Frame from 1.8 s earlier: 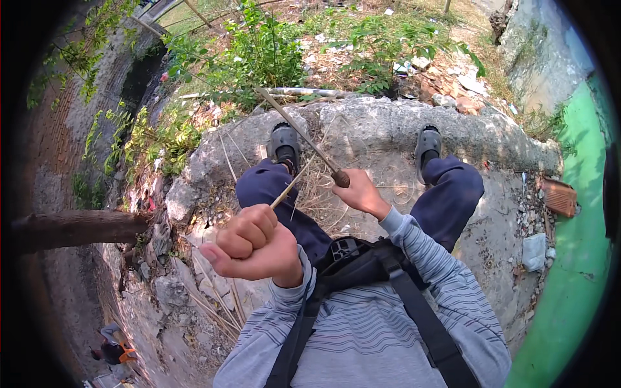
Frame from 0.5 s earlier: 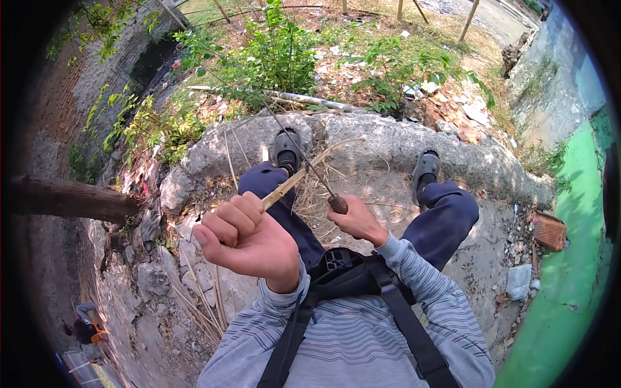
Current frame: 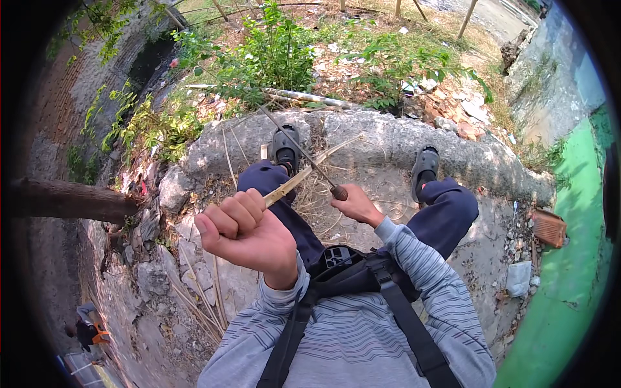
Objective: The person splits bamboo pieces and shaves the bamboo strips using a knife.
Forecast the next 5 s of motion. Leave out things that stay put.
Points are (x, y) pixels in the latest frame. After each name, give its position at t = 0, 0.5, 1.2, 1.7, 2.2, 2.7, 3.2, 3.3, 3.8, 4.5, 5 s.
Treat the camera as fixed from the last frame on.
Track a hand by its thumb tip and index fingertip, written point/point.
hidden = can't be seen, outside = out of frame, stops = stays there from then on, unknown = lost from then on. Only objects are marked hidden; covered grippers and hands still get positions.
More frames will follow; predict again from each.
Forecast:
machete with wooden handle: (304, 153) (337, 165) (335, 118) (295, 145) (274, 161) (280, 149) (292, 155) (292, 152) (278, 153) (309, 144) (309, 141)
long thin bamboo strip: (291, 183) (280, 205) (301, 181) (316, 189) (321, 190) (317, 182) (310, 183) (309, 181) (307, 185) (306, 184) (305, 180)
left hand: (191, 217)/(231, 238) (148, 274)/(198, 290) (171, 252)/(214, 247) (195, 247)/(222, 220) (191, 248)/(227, 230) (185, 230)/(220, 219) (168, 261)/(202, 239) (166, 261)/(200, 239) (179, 264)/(209, 239) (166, 270)/(198, 244) (157, 235)/(173, 225)
right hand: (332, 202)/(340, 202) (342, 195)/(349, 198) (332, 187)/(342, 192) (319, 242)/(331, 242) (314, 244)/(323, 241) (319, 230)/(326, 230) (326, 217)/(334, 218) (327, 214)/(335, 214) (322, 225)/(327, 222) (335, 201)/(345, 201) (334, 195)/(344, 197)

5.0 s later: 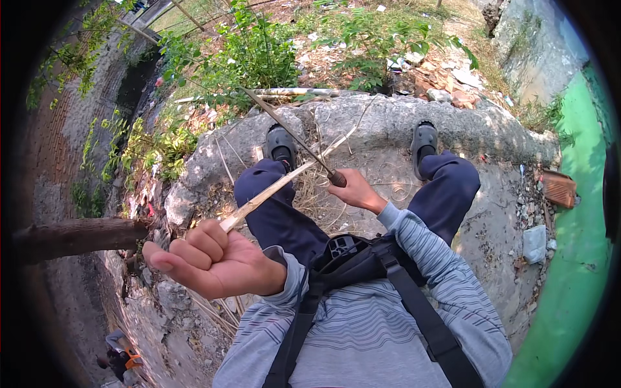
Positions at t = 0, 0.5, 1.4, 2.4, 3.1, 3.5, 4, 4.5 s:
machete with wooden handle: (296, 137) (309, 117) (291, 129) (286, 137) (295, 119) (336, 77) (370, 63) (287, 146)
long thin bamboo strip: (281, 182) (288, 188) (330, 145) (333, 137) (325, 146) (338, 145) (342, 137) (339, 135)
left hand: (150, 260)/(163, 248) (159, 338)/(177, 300) (308, 175)/(333, 193) (322, 172)/(317, 195) (314, 178)/(317, 195) (334, 183)/(324, 184) (309, 208)/(296, 207) (328, 182)/(331, 197)
right hand: (330, 187)/(341, 186) (344, 167)/(350, 161) (358, 139)/(362, 128) (352, 147)/(355, 136) (348, 155)/(353, 143) (343, 138)/(348, 141) (361, 116)/(363, 122) (342, 181)/(343, 171)

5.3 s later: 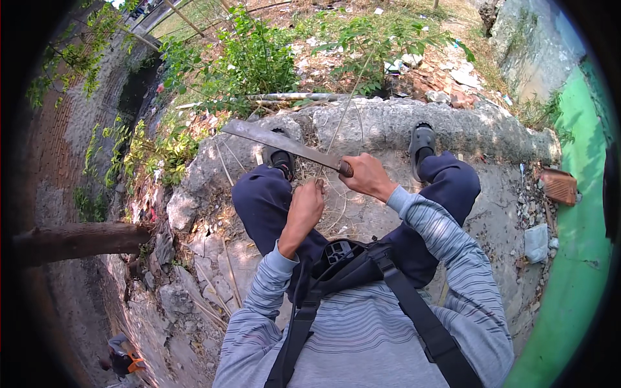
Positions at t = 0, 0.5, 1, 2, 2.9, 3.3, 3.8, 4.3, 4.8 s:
machete with wooden handle: (289, 146) (289, 149) (306, 118) (290, 141) (306, 111) (318, 101) (335, 81) (314, 88) (361, 55)
long thin bamboo strip: (335, 139) (337, 143) (330, 150) (313, 158) (299, 165) (299, 171) (297, 174) (304, 167) (309, 173)
left hand: (322, 180)/(321, 188) (320, 183)/(315, 187) (314, 189)/(310, 196) (289, 222)/(284, 224) (273, 247)/(271, 251) (270, 246)/(266, 248) (256, 252)/(251, 253) (255, 254)/(253, 253) (234, 272)/(233, 272)
right hand: (341, 174)/(346, 169) (342, 171)/(347, 168) (345, 156)/(351, 154) (344, 160)/(348, 153) (349, 147)/(353, 141) (360, 133)/(366, 128) (371, 114)/(375, 111) (360, 122)/(366, 118) (404, 86)/(409, 84)

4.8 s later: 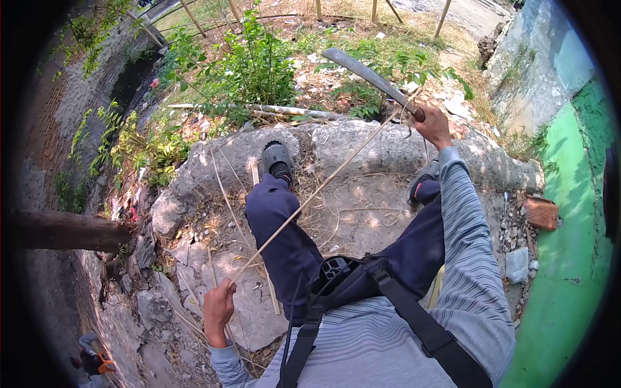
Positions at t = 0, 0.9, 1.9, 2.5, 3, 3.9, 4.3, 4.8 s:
machete with wooden handle: (377, 81) (368, 81) (309, 148) (308, 162) (327, 129) (306, 160) (310, 154) (309, 170)
long thin bamboo strip: (315, 192) (334, 168) (334, 169) (340, 176) (339, 173) (343, 169) stops
left hand: (232, 287)/(230, 287) (291, 220)/(282, 225) (327, 194)/(336, 199) (333, 193)/(331, 206) (328, 201)/(325, 215) (333, 197)/(331, 212) (333, 197)/(331, 212) (337, 197)/(336, 211)
right hand: (414, 117)/(418, 115) (393, 124)/(399, 125) (361, 177)/(361, 168) (364, 182)/(365, 174) (369, 166)/(372, 161) (361, 180)/(359, 173) (365, 176)/(366, 172) (364, 183)/(364, 177)

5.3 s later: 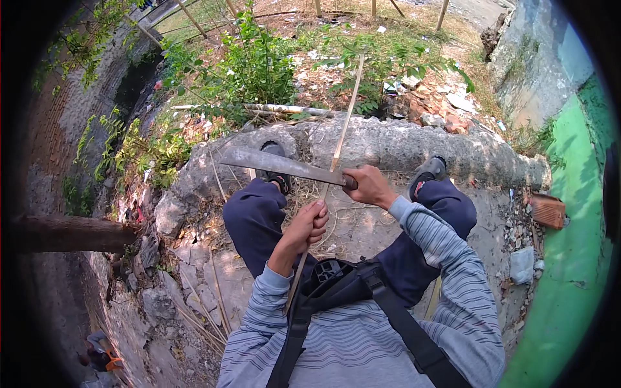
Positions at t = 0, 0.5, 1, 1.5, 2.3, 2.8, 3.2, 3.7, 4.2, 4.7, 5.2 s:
machete with wooden handle: (289, 167) (292, 173) (302, 160) (297, 174) (300, 163) (293, 167) (291, 163) (296, 151) (319, 118) (352, 96) (391, 87)
long thin bamboo strip: (330, 175) (330, 177) (328, 184) (316, 179) (323, 160) (325, 167) (321, 170) (317, 175) (320, 175) (317, 187) (320, 217)
left hand: (321, 200)/(320, 215) (317, 205)/(313, 221) (311, 218)/(306, 234) (304, 216)/(306, 230) (311, 195)/(316, 199) (313, 201)/(316, 214) (309, 200)/(308, 213) (307, 203)/(306, 216) (306, 209)/(305, 223) (294, 230)/(291, 244) (270, 277)/(269, 291)
right hand: (347, 185)/(348, 177) (351, 179)/(351, 173) (353, 172)/(354, 166) (353, 179)/(353, 171) (353, 181)/(353, 170) (349, 180)/(349, 172) (347, 174)/(348, 167) (349, 172)/(348, 165) (359, 153)/(362, 153) (374, 138)/(379, 138) (405, 125)/(410, 126)

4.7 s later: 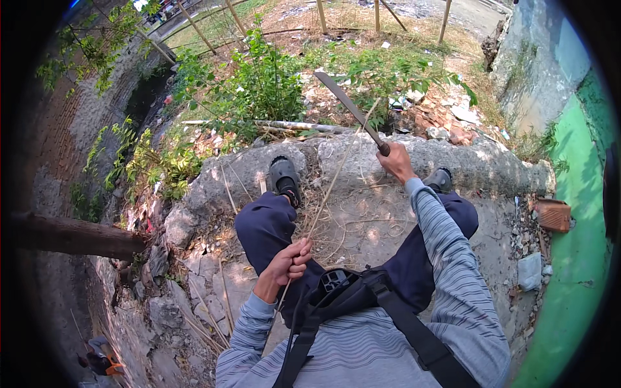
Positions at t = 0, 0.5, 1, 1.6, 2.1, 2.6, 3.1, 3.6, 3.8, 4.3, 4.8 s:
machete with wooden handle: (356, 113) (393, 103) (363, 147) (376, 99) (293, 202) (298, 189) (294, 192) (290, 196) (296, 185) (305, 161) (308, 157)
long thin bamboo strip: (325, 199) (328, 227) (278, 229) (274, 226) (299, 206) (323, 200) (319, 205) (319, 204) (318, 204) (319, 201) (325, 202)
left hand: (303, 239)/(300, 253) (280, 285)/(278, 299) (260, 274)/(268, 285) (269, 243)/(267, 247) (299, 216)/(296, 220) (317, 221)/(316, 227) (317, 218)/(315, 226) (318, 215)/(317, 221) (317, 217)/(318, 226) (316, 222)/(318, 233) (318, 227)/(324, 237)
right hand: (378, 153)/(383, 152) (407, 139)/(412, 140) (392, 171)/(396, 167) (390, 147)/(397, 149) (353, 201)/(352, 192) (350, 203)/(350, 196) (347, 204)/(348, 198) (343, 207)/(344, 202) (348, 197)/(350, 192) (349, 190)/(351, 186) (351, 186)/(351, 182)

